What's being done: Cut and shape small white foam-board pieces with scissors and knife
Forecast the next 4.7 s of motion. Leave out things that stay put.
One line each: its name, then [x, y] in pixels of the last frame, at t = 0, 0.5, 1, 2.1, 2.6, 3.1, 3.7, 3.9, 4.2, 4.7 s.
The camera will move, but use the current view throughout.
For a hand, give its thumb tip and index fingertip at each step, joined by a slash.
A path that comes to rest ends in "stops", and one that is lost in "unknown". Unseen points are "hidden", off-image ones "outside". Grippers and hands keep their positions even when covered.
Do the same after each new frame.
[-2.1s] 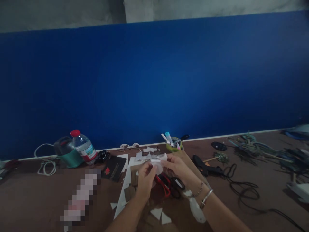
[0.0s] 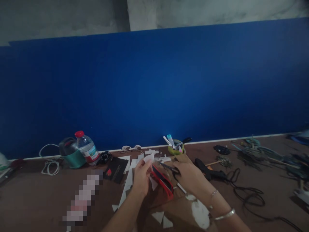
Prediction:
black-handled scissors: [171, 169] [162, 168] [162, 169] [163, 167] [164, 163] [166, 166] stops
right hand: [180, 172]/[171, 167] [157, 172]/[158, 166] [156, 174]/[156, 167] [158, 175]/[160, 170] [162, 171]/[163, 165] [164, 174]/[164, 168] [165, 176]/[164, 170] [165, 176]/[165, 171] [165, 176]/[165, 172] [167, 174]/[165, 167]

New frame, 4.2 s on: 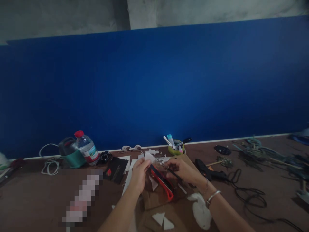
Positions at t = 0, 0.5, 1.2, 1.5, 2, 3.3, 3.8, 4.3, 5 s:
small white foam-board piece: [149, 158] [148, 157] [154, 160] [154, 161] [154, 161] [152, 164] [152, 164] [153, 165] [154, 167]
left hand: [151, 160]/[151, 162] [151, 159]/[150, 158] [156, 163]/[155, 163] [156, 163]/[156, 163] [156, 164]/[158, 162] [155, 161]/[154, 164] [154, 161]/[154, 164] [154, 162]/[155, 165] [157, 165]/[156, 169]

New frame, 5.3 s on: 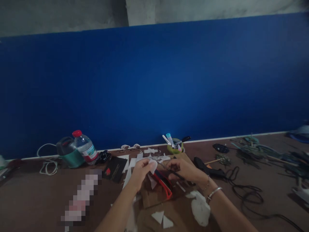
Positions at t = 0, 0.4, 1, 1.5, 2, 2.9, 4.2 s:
black-handled scissors: [167, 168] [164, 166] stops
small white foam-board piece: [153, 166] [152, 160] [151, 160] [151, 161] [151, 162] [149, 163] [148, 161]
left hand: [155, 163]/[155, 168] [152, 160]/[151, 160] [151, 159]/[151, 160] [152, 160]/[152, 160] [152, 161]/[153, 161] [152, 160]/[152, 163] [151, 160]/[151, 163]
right hand: [168, 180]/[168, 173] [162, 175]/[163, 169] [164, 172]/[161, 165] [167, 170]/[161, 164] [169, 169]/[162, 165] stops

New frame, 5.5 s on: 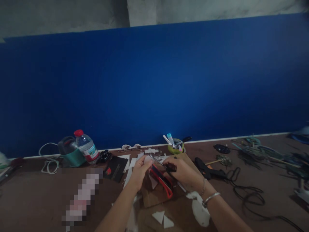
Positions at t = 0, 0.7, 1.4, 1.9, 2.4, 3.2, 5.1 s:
small white foam-board piece: [148, 160] [149, 161] [149, 162] [149, 162] [149, 162] [150, 163] [152, 166]
left hand: [153, 161]/[152, 161] [153, 161]/[152, 163] [155, 163]/[153, 165] [156, 164]/[153, 165] [156, 164]/[153, 164] [153, 162]/[151, 161] [156, 167]/[154, 169]

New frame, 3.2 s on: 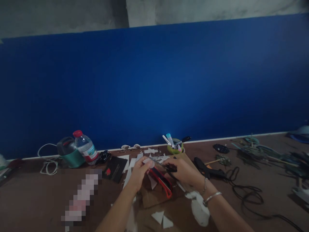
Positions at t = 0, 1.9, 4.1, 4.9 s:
left hand: [153, 162]/[150, 161] [155, 167]/[154, 169] stops

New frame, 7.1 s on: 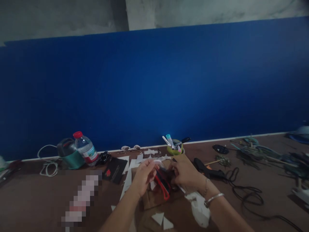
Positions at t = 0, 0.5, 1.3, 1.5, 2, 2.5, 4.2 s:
black-handled scissors: [169, 174] [170, 184] [170, 184] [170, 184] [169, 171] [171, 165] [171, 167]
small white foam-board piece: [156, 164] [157, 165] [158, 163] [154, 161] [150, 159] stops
left hand: [156, 163]/[156, 164] [156, 161]/[155, 167] [157, 164]/[155, 165] [154, 161]/[152, 163] [152, 159]/[149, 160] stops
right hand: [174, 181]/[171, 173] [164, 168]/[158, 165] [165, 159]/[162, 162] [170, 160]/[171, 167] [178, 176]/[173, 174] [174, 170]/[168, 167] [174, 173]/[167, 169]

